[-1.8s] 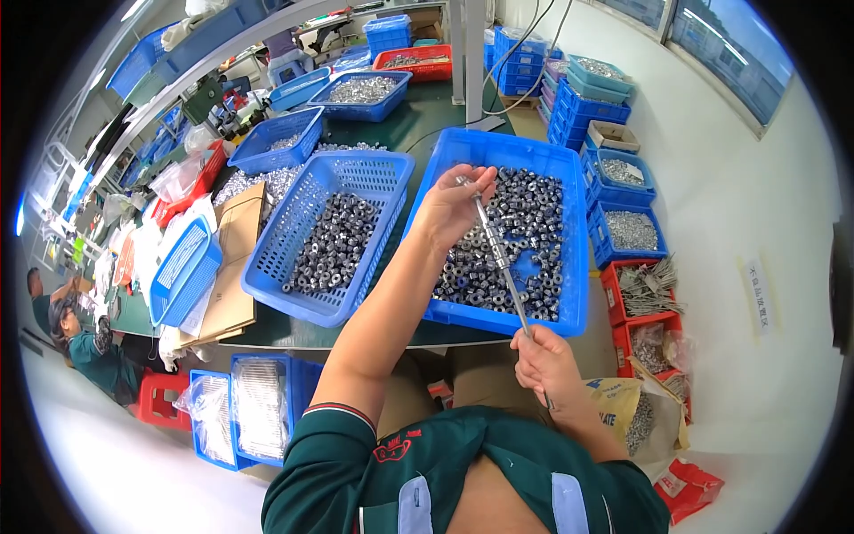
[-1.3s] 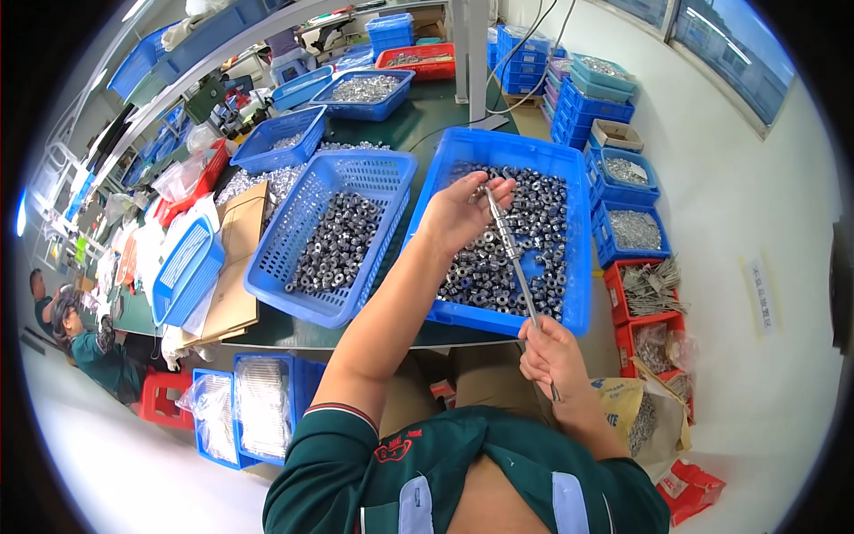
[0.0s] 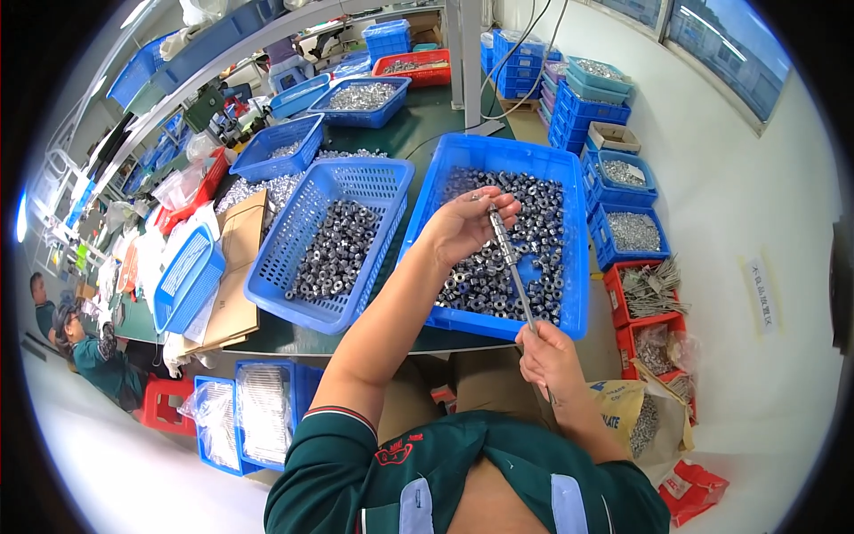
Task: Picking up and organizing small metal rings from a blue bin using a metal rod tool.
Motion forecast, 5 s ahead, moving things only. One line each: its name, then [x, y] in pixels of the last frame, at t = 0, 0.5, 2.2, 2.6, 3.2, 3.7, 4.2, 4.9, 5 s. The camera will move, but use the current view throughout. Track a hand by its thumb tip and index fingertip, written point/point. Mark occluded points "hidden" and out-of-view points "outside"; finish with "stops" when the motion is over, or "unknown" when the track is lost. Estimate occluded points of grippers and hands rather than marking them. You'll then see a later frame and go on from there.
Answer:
long metal rod: [523, 296] hidden [519, 315] [516, 301] [379, 279] [387, 311] [589, 266] [587, 275] [588, 273]
bunch of small metal rings: [503, 238] [497, 237] [494, 260] [490, 239] [331, 232] hidden hidden hidden hidden
left hand: [487, 192]/[496, 191] [476, 186]/[497, 188] [497, 207]/[509, 181] [464, 193]/[492, 197] [360, 264]/[375, 252] [317, 266]/[326, 255] [452, 226]/[464, 208] [467, 299]/[504, 267] [470, 301]/[505, 267]

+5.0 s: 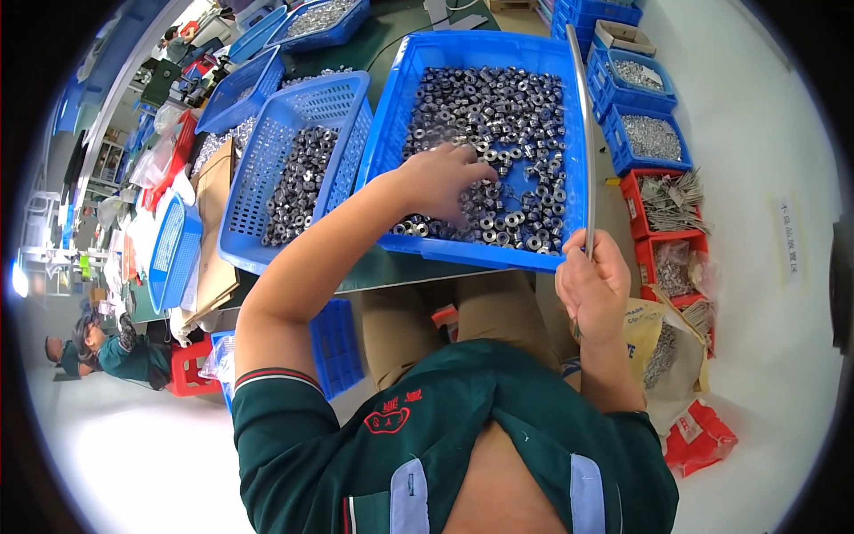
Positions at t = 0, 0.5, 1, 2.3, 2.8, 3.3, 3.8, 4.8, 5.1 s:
long metal rod: [591, 191] [590, 181] [586, 182] [575, 187] [565, 203] [551, 201] [519, 216] [511, 201] [514, 189]
bunch of small metal rings: hidden hidden [465, 195] [450, 194] [436, 175] [427, 118] [434, 120] [430, 114] [462, 140]
left hand: [455, 221]/[494, 178] [459, 225]/[493, 185] [457, 213]/[486, 186] [445, 208]/[470, 193] [439, 179]/[451, 172] [437, 96]/[441, 92] [436, 92]/[449, 93] [431, 82]/[438, 96] [473, 101]/[483, 117]
right hand: [575, 249]/[571, 253] [574, 255]/[568, 256] [570, 256]/[565, 257] [555, 252]/[555, 256] [549, 251]/[550, 254] [549, 254]/[549, 259] [536, 269]/[534, 277] [532, 259]/[527, 270] [531, 231]/[522, 244]

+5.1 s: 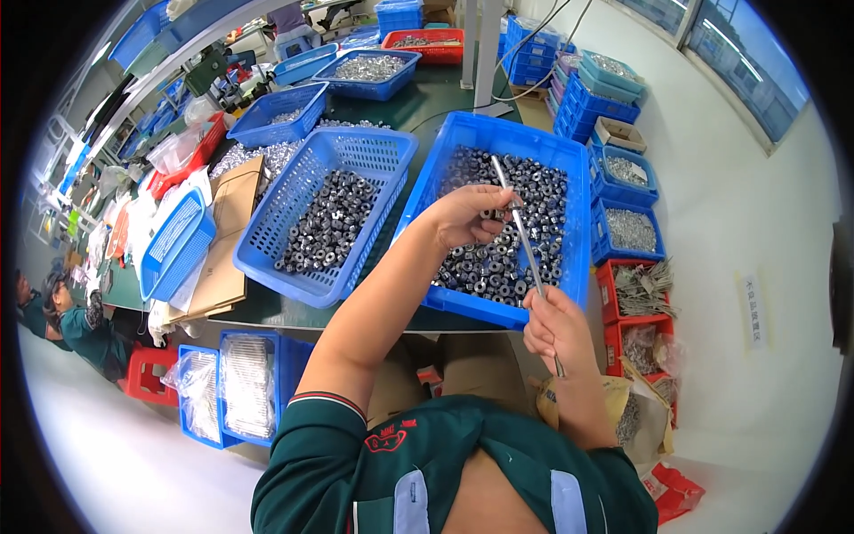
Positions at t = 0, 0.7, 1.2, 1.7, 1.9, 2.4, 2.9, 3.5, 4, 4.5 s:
long metal rod: [531, 260] [529, 281] [530, 281] [531, 277] [534, 272] [525, 284] [530, 267] [529, 285] [529, 275] [540, 285]
bunch of small metal rings: [491, 215] [473, 190] [473, 195] [492, 206] [485, 196] [485, 205] [501, 203] [497, 215] [509, 210] [517, 217]
left hand: [507, 184]/[511, 199] [475, 168]/[486, 175] [482, 170]/[491, 175] [496, 175]/[511, 192] [480, 168]/[503, 182] [486, 173]/[505, 178] [482, 170]/[498, 190] [483, 173]/[503, 177] [502, 185]/[516, 200] [479, 175]/[489, 177]
right hand: [540, 295]/[532, 305] [540, 330]/[533, 336] [541, 329]/[535, 336] [536, 320]/[530, 328] [538, 320]/[531, 327] [536, 328]/[530, 336] [533, 310]/[526, 317] [537, 329]/[531, 337] [535, 310]/[527, 320] [543, 330]/[537, 335]

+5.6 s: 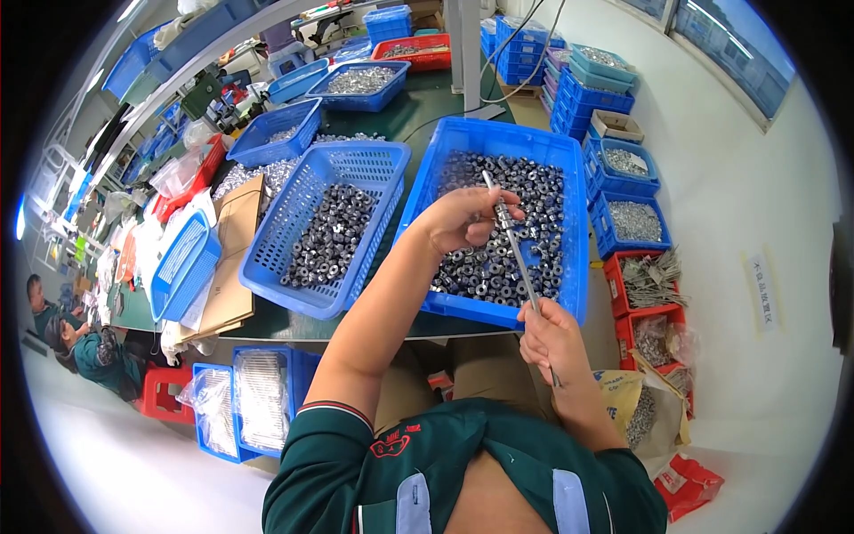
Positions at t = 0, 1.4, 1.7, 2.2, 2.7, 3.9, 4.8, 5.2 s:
long metal rod: [524, 274] [520, 292] [522, 293] [525, 286] [522, 286] [515, 272] [377, 311] [571, 253]
bunch of small metal rings: [502, 214] [493, 235] [492, 236] [504, 226] [499, 230] [491, 210] hidden hidden
left hand: [493, 187]/[511, 200] [475, 177]/[480, 164] [483, 185]/[487, 172] [462, 162]/[491, 172] [475, 173]/[484, 163] [472, 174]/[472, 163] [304, 266]/[317, 258] [411, 219]/[425, 199]
right hand: [531, 312]/[525, 320] [532, 334]/[525, 342] [536, 335]/[531, 344] [533, 331]/[528, 339] [533, 333]/[528, 341] [520, 309]/[515, 320] [394, 320]/[397, 333] [558, 304]/[555, 305]

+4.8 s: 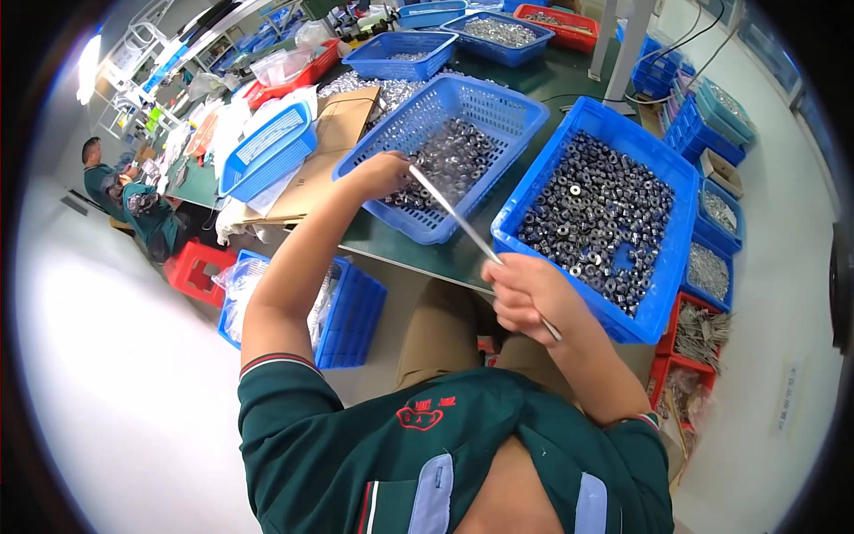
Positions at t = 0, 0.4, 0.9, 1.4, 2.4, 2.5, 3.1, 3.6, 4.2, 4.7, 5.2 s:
long metal rod: [486, 250] [674, 271] [666, 286] [665, 289] [663, 285] [663, 285] [648, 289] [626, 296] stops
bunch of small metal rings: hidden hidden hidden hidden [587, 263] [586, 262] [603, 210] [593, 184] [595, 182] [604, 191] [593, 176]
left hand: [405, 184]/[421, 181] [546, 175]/[565, 162] [539, 223]/[555, 215] [584, 273]/[604, 257] [584, 277]/[596, 268] [583, 276]/[595, 268] [615, 202]/[618, 201] [605, 162]/[602, 164] [614, 159]/[610, 164] [623, 165]/[622, 181] [602, 151]/[611, 160]
right hand: [500, 265]/[497, 279] [647, 312]/[643, 312] [653, 319]/[647, 321] [651, 323]/[643, 323] [649, 317]/[642, 321] [648, 318]/[641, 322] [639, 328]/[633, 331] [620, 346]/[615, 348] [622, 345]/[615, 347] [610, 324]/[604, 333] [613, 344]/[608, 348]

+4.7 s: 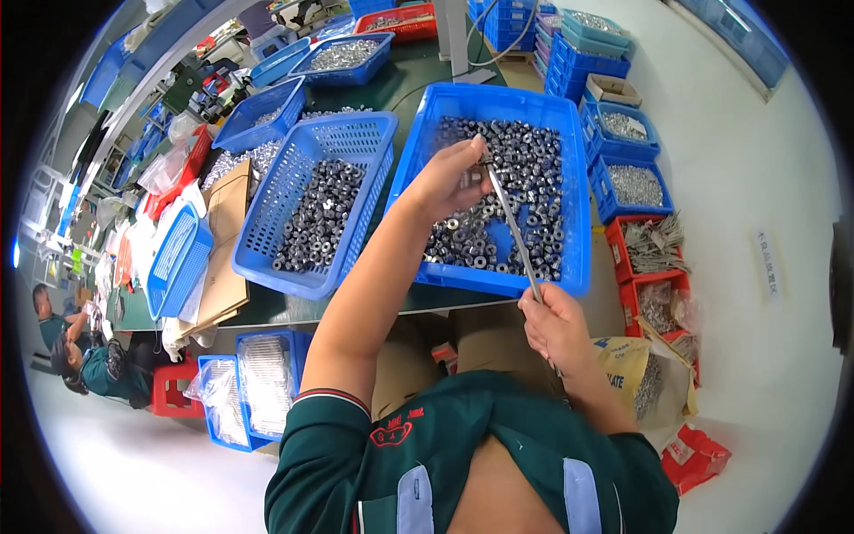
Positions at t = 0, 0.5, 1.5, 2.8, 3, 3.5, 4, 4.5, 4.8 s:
long metal rod: [530, 271] [530, 266] [532, 251] [527, 265] [529, 263] [535, 248] [538, 263] [531, 269] [528, 271]
bunch of small metal rings: [472, 175] [455, 166] [465, 165] [476, 178] [479, 178] [494, 193] [492, 191] [492, 203] [491, 203]
left hand: [480, 141]/[487, 157] [455, 138]/[468, 142] [465, 138]/[481, 159] [468, 142]/[479, 155] [469, 144]/[476, 160] [494, 169]/[499, 180] [468, 154]/[474, 155] [467, 150]/[482, 155] [466, 150]/[476, 147]
right hand: [528, 302]/[527, 312] [540, 318]/[538, 324] [551, 301]/[545, 313] [537, 312]/[533, 318] [538, 312]/[534, 318] [543, 293]/[539, 302] [548, 314]/[544, 319] [542, 316]/[538, 322] [539, 318]/[537, 322]

